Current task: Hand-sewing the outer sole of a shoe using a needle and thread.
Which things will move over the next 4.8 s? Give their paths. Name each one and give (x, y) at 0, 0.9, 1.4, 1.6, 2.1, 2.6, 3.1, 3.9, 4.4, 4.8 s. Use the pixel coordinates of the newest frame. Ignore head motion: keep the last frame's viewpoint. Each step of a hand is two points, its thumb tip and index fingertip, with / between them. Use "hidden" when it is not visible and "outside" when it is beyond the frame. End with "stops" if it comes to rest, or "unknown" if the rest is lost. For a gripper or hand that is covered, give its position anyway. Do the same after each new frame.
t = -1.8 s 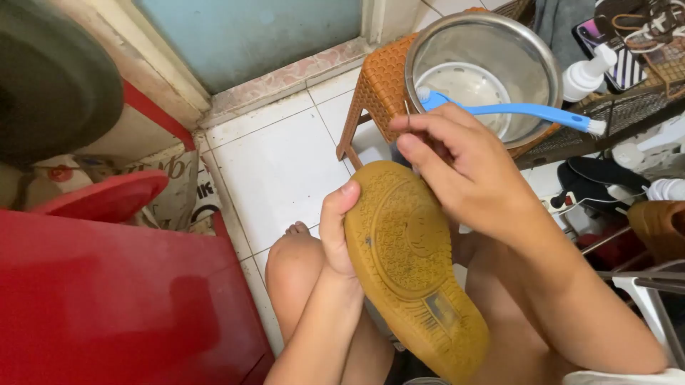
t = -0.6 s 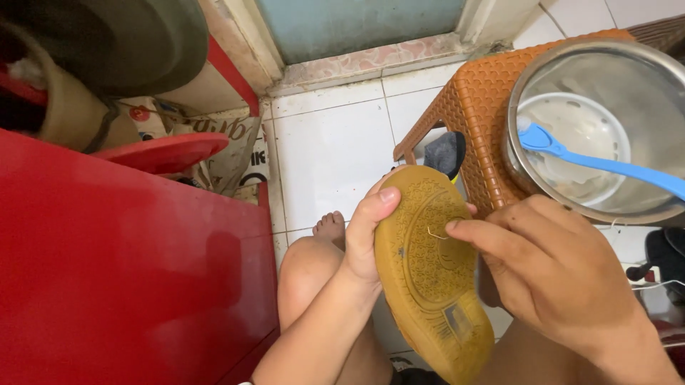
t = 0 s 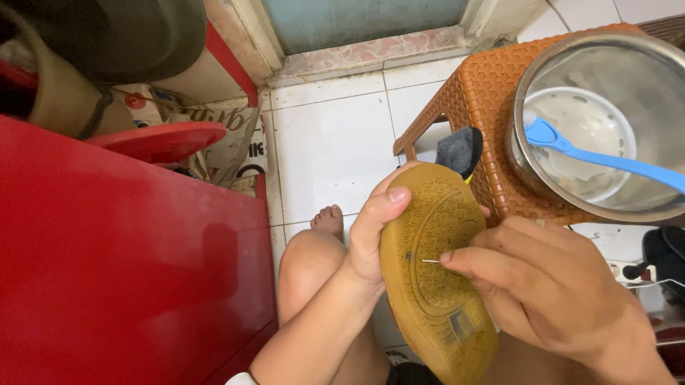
shoe with tan rubber sole: (437, 278) (439, 283) (440, 288) (440, 285) (437, 284) (440, 288) stops
thin metal hooked needle tool: (435, 261) (430, 260) (429, 267) (429, 266) (429, 265) (431, 270) (433, 271) (435, 273) stops
left hand: (406, 193)/(452, 188) (411, 197)/(458, 195) (412, 194)/(446, 195) (412, 194)/(443, 196) (412, 195)/(443, 195) (416, 199)/(444, 202) (420, 197)/(449, 204) (422, 202)/(455, 205) stops
right hand: (476, 267)/(448, 256) (465, 269)/(441, 257) (465, 269)/(442, 260) (464, 271)/(441, 258) (465, 268)/(441, 258) (465, 275)/(442, 263) (467, 277)/(443, 267) (470, 276)/(446, 267) (469, 280)/(445, 270) (468, 285)/(446, 271)

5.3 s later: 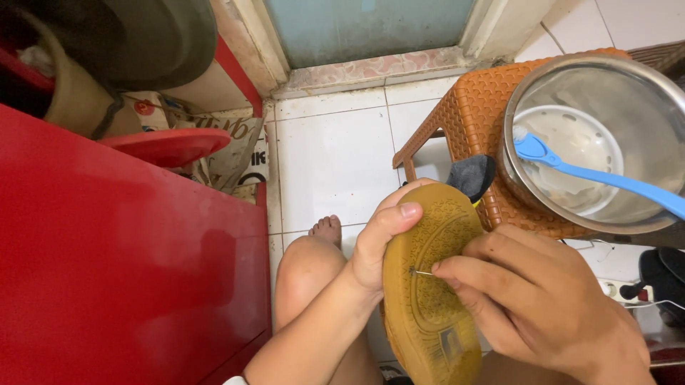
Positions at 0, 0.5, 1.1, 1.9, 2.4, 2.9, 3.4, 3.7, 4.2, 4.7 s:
shoe with tan rubber sole: (431, 292) (430, 292) (432, 292) (432, 291) (434, 291) (432, 288) (420, 296) (421, 309) stops
left hand: (416, 206)/(445, 207) (415, 206)/(438, 214) (417, 205)/(438, 214) (417, 205)/(440, 213) (419, 204)/(439, 213) (417, 203)/(437, 210) (412, 198)/(449, 216) (434, 211)/(470, 241) (436, 210)/(479, 235) (444, 214)/(481, 229)
right hand: (457, 278)/(438, 266) (457, 278)/(441, 267) (458, 279)/(439, 268) (460, 276)/(442, 265) (466, 276)/(445, 264) (456, 274)/(441, 259) (465, 274)/(443, 265) (471, 278)/(448, 265) (474, 284)/(446, 273) (469, 289)/(445, 278)

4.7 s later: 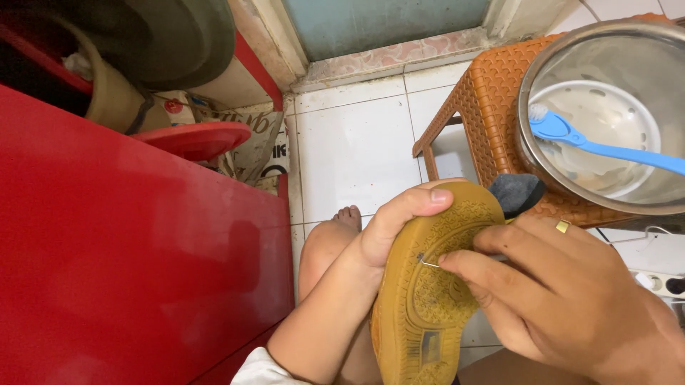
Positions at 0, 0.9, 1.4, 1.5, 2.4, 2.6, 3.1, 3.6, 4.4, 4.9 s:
thin metal hooked needle tool: (433, 265) (439, 264) (440, 264) (437, 266) (438, 259) (440, 259) (439, 256) (438, 251) (441, 254) (441, 243)
left hand: (447, 195)/(486, 210) (448, 194)/(488, 205) (448, 192)/(484, 206) (447, 191)/(473, 206) (445, 193)/(478, 205) (447, 194)/(480, 208) (447, 192)/(479, 206) (445, 187)/(484, 204) (444, 188)/(483, 203) (443, 185)/(476, 199)
right hand: (473, 270)/(447, 259) (479, 270)/(453, 258) (480, 270)/(454, 259) (480, 272)/(452, 262) (479, 268)/(452, 253) (480, 268)/(452, 253) (481, 264)/(456, 250) (493, 260)/(454, 248) (485, 264)/(459, 250) (490, 255)/(455, 240)

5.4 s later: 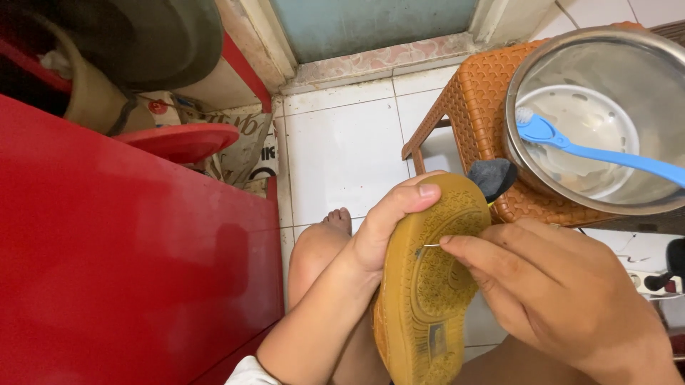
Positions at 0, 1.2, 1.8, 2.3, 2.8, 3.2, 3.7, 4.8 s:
right hand: (482, 262)/(451, 242) (472, 263)/(449, 242) (471, 262)/(448, 241) (467, 259)/(449, 243) (468, 254)/(451, 241) (464, 253)/(446, 239) (459, 253)/(444, 237) (478, 261)/(450, 252)

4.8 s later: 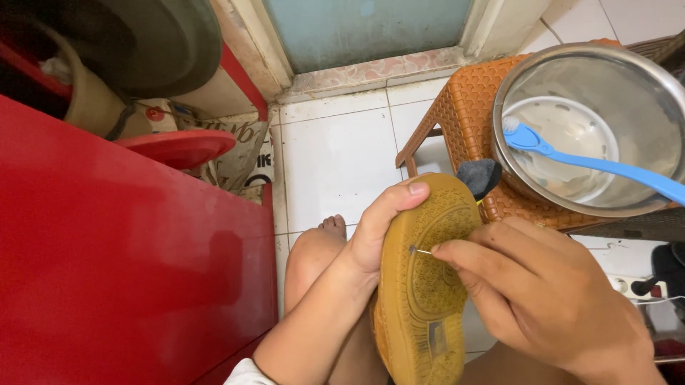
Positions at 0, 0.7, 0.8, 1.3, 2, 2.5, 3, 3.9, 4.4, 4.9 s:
left hand: (421, 186)/(460, 201) (426, 188)/(468, 220) (427, 189)/(470, 220) (427, 188)/(470, 220) (429, 190)/(467, 216) (426, 188)/(471, 219) (428, 190)/(473, 221) (430, 189)/(472, 223) (425, 188)/(466, 221) (430, 192)/(467, 220)

